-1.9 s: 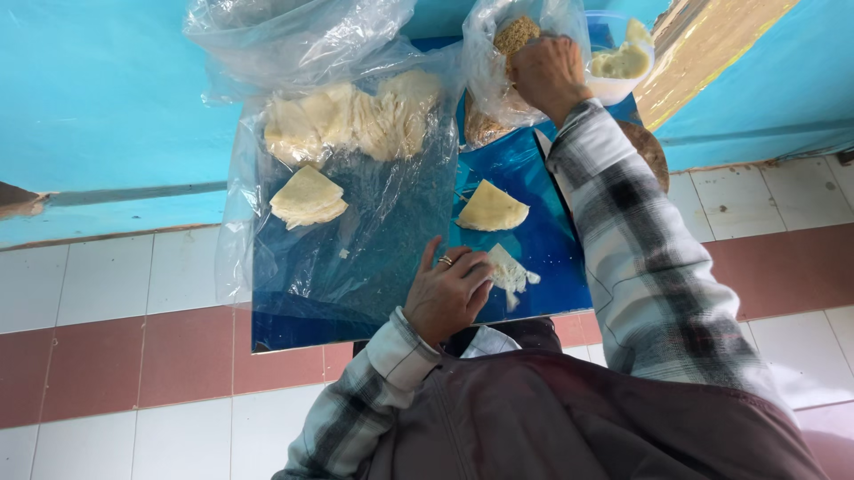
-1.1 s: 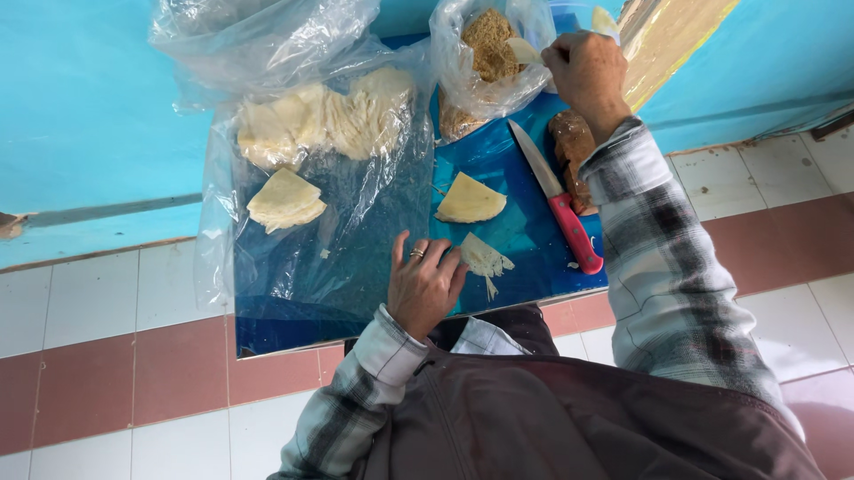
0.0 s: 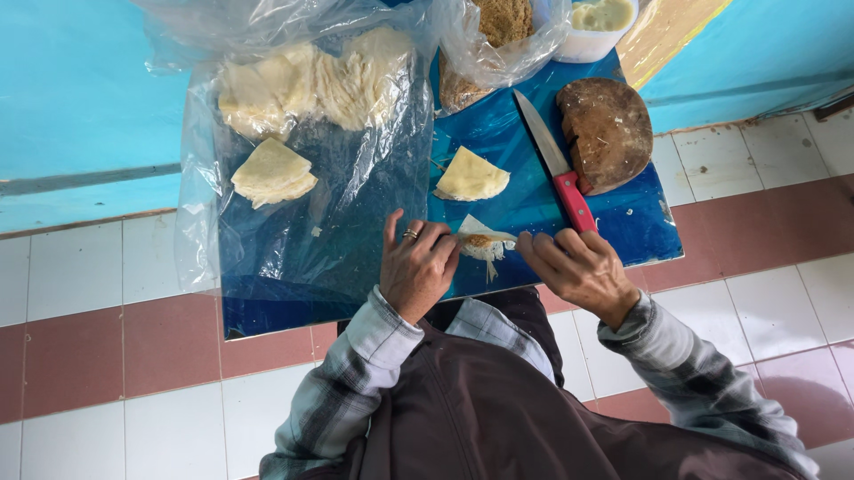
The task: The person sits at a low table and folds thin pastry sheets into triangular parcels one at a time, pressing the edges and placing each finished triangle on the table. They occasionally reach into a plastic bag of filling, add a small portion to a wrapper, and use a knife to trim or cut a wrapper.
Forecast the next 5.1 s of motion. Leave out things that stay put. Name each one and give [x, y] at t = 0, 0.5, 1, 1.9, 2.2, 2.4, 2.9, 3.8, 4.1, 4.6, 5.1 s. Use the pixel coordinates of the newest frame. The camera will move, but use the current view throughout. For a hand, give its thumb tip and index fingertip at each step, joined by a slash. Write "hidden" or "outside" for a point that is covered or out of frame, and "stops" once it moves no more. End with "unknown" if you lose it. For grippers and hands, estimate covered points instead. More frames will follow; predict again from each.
small pale plastic spoon: [491, 240] [543, 99] [510, 37] stops
left hand: [457, 247]/[453, 245] [461, 249]/[455, 249] [454, 240]/[449, 240] [458, 259]/[460, 257] [459, 260]/[459, 259] [459, 262]/[459, 261] [462, 248]/[456, 248] [473, 248]/[461, 231] [474, 248]/[470, 231] [475, 262]/[477, 241] [472, 253]/[469, 242]
right hand: [541, 252]/[523, 236] [591, 126]/[589, 107] [588, 15]/outside [509, 239]/[473, 224] [521, 239]/[484, 216] [521, 241]/[484, 221] [513, 251]/[522, 243] [500, 264]/[494, 241] [497, 263]/[495, 242] [495, 263]/[483, 252] [482, 253]/[485, 240]

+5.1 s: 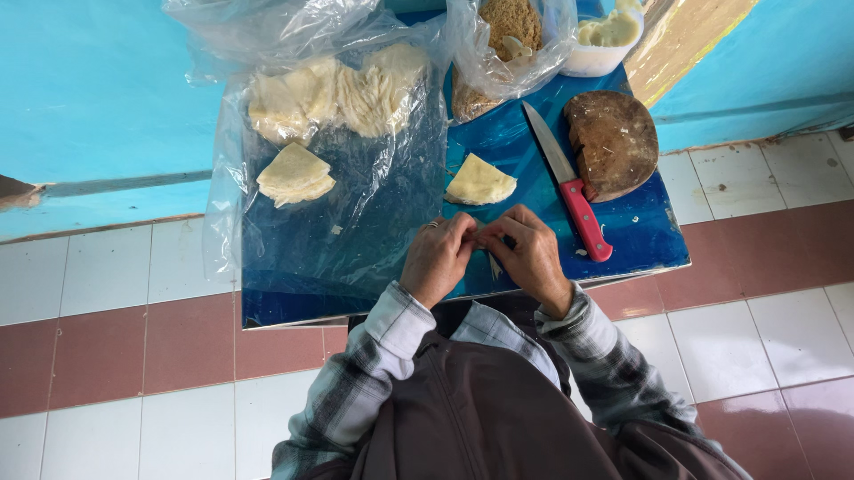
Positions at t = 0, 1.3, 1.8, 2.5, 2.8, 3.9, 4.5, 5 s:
thin pastry wrapper with ragged edge: [479, 233] [478, 239] [480, 241] [476, 234] [475, 234] [453, 271] hidden hidden
left hand: [474, 242]/[470, 231] [475, 252]/[472, 246] [474, 241]/[467, 242] [472, 240]/[471, 233] [466, 239]/[469, 232] [446, 279]/[446, 268] unknown
right hand: [482, 241]/[485, 229] [486, 245]/[488, 238] [487, 254]/[486, 244] [483, 239]/[484, 229] [482, 246]/[480, 230] [454, 281]/[462, 263] [497, 266]/[505, 258] [473, 203]/[469, 183]

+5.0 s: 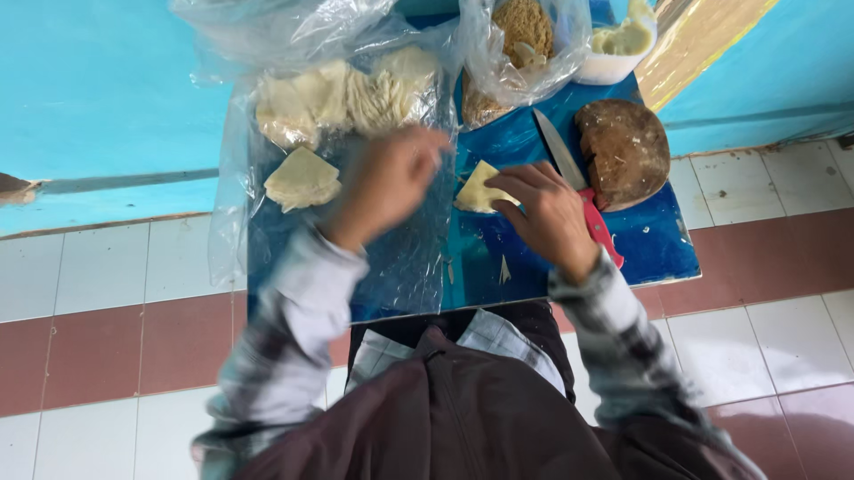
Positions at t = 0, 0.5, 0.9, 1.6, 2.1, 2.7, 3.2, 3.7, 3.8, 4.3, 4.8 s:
stack of triangular pastry wrappers: [479, 191] [475, 196] [484, 196] [501, 197] [500, 199] [438, 161] [473, 208] [473, 210] [472, 210] [474, 209] [448, 184]
thin triangular pastry wrapper: hidden hidden [487, 194] [526, 170] [524, 178] [495, 235] hidden hidden hidden [492, 252] [492, 252]
thin triangular pastry wrapper: hidden hidden hidden hidden hidden hidden hidden hidden hidden [501, 192] [515, 164]
left hand: [424, 158]/[437, 151] [445, 209]/[447, 203] [464, 178]/[468, 173] [497, 207]/[467, 177] [498, 211]/[470, 177] [426, 154]/[412, 138] [469, 206]/[475, 164] [461, 235]/[479, 162] [463, 236]/[476, 160] [457, 228]/[474, 160] [434, 200]/[438, 144]
right hand: [496, 207]/[492, 186] [487, 208]/[485, 196] [500, 188]/[499, 179] [542, 144]/[532, 149] [543, 153]/[547, 131] [504, 238]/[487, 217] [498, 232]/[497, 213] [485, 214]/[486, 205] [479, 228]/[482, 210] [516, 178]/[511, 167] [523, 164]/[524, 155]

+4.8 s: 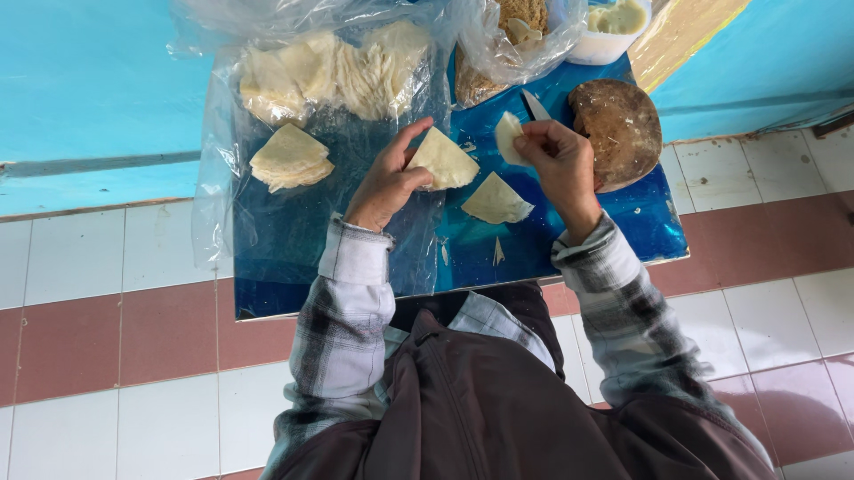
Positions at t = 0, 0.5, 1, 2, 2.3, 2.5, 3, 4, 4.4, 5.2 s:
stack of triangular pastry wrappers: [442, 161] [431, 156] [458, 168] [460, 166] [460, 167] [459, 165] [460, 178] [449, 154] [455, 150] [454, 164]
thin triangular pastry wrapper: [510, 139] [486, 171] [494, 180] stops
thin triangular pastry wrapper: hidden hidden hidden [467, 160] [464, 162] [466, 162] [483, 156] [484, 144] hidden hidden
left hand: [428, 175]/[432, 119] [420, 170]/[419, 117] [444, 187]/[449, 127] [466, 187]/[462, 123] [467, 186]/[466, 132] [462, 174]/[466, 130] [452, 181]/[463, 135] [436, 164]/[437, 122] [452, 171]/[457, 123] [444, 167]/[452, 130]
right hand: [517, 139]/[519, 131] [485, 185]/[493, 177] [509, 174]/[507, 158] [480, 185]/[476, 171] [479, 177]/[477, 167] [476, 181]/[477, 167] [502, 152]/[495, 150] [498, 159]/[497, 153] [464, 175]/[467, 157] [505, 127]/[498, 133]

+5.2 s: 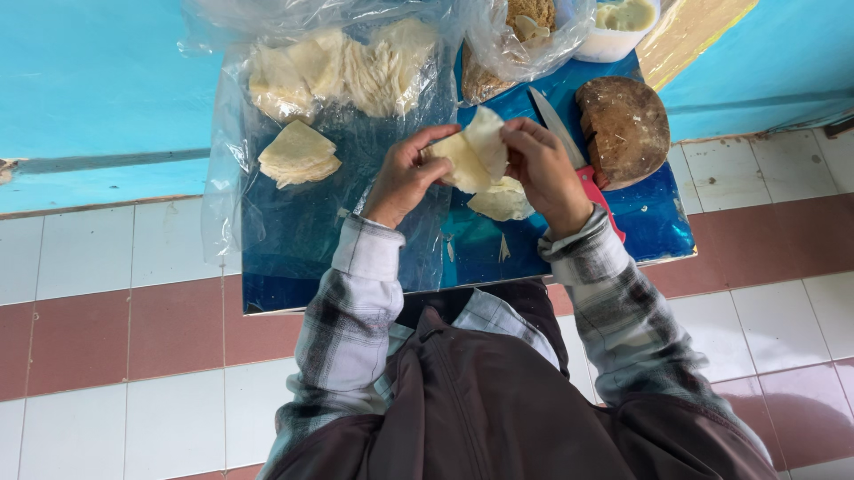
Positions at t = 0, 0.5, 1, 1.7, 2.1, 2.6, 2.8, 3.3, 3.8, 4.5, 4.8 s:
stack of triangular pastry wrappers: [458, 163] [416, 135] [410, 156] [404, 147] stops
thin triangular pastry wrapper: [500, 205] [500, 205] [500, 205] [500, 205] [500, 205] [500, 205] [500, 204] [490, 239] [484, 260] stops
thin triangular pastry wrapper: [506, 187] [506, 187] [506, 187] [506, 187] [506, 187] [513, 182] [510, 184] [497, 191] [572, 163] [561, 127] [565, 119]
thin triangular pastry wrapper: [486, 141] [483, 136] [487, 135] [498, 131] [499, 131] [502, 133] [502, 133] [507, 128] [501, 129] [507, 115] [497, 204]
left hand: [448, 166]/[457, 129] [404, 142]/[400, 109] [389, 153]/[389, 132] [475, 151]/[479, 148] [474, 131]/[487, 126] [493, 191]/[499, 176] [496, 186]/[496, 181] [493, 139]/[483, 133] [499, 217]/[498, 214] [492, 102]/[484, 99] [481, 195]/[479, 186]
right hand: [510, 126]/[503, 132] [503, 146]/[492, 140] [510, 159]/[510, 145] [503, 163]/[504, 150] [502, 166]/[502, 159] [516, 200]/[517, 180] [510, 229]/[514, 206] [515, 211]/[513, 202] [577, 151]/[577, 143] [576, 115]/[572, 111] [574, 109]/[578, 103]

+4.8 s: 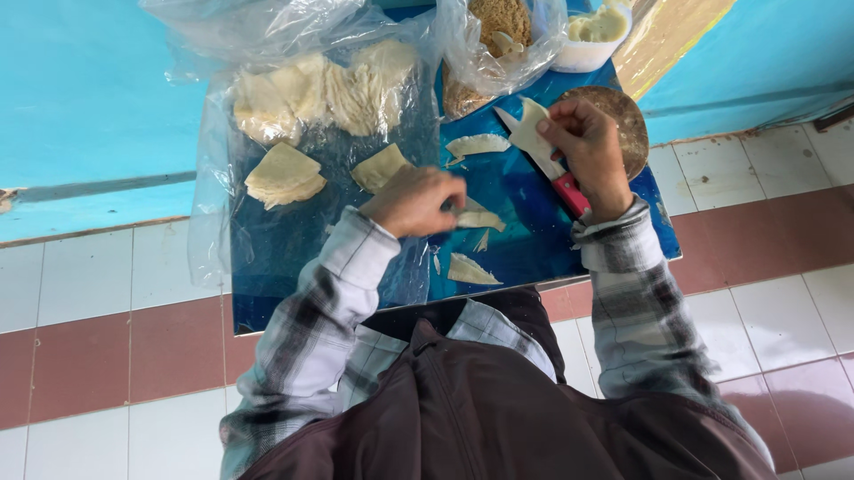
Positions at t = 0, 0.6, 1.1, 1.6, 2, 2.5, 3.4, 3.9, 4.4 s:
thin triangular pastry wrapper: [534, 133] [555, 140] [536, 154] [538, 142] [496, 110] [452, 139] [466, 138] stops
thin triangular pastry wrapper: [478, 145] [478, 145] [485, 173] [487, 155] [478, 136] hidden hidden hidden hidden
thin triangular pastry wrapper: [476, 216] [468, 222] [468, 222] [468, 222] [468, 222] [468, 222] [460, 193] [474, 164] [475, 172]
left hand: [458, 208]/[456, 200] [469, 141]/[469, 138] [470, 150]/[468, 151] [472, 139]/[473, 136] [459, 105]/[464, 99] [453, 198]/[445, 188] [467, 175]/[465, 163] [470, 168]/[464, 133] [417, 183]/[413, 180]
right hand: [542, 123]/[546, 117] [564, 129]/[567, 123] [543, 143]/[545, 140] [557, 129]/[553, 130] [508, 127]/[504, 121] [479, 148]/[473, 139] [491, 159]/[480, 140] [486, 166]/[496, 153] [491, 170]/[492, 161]

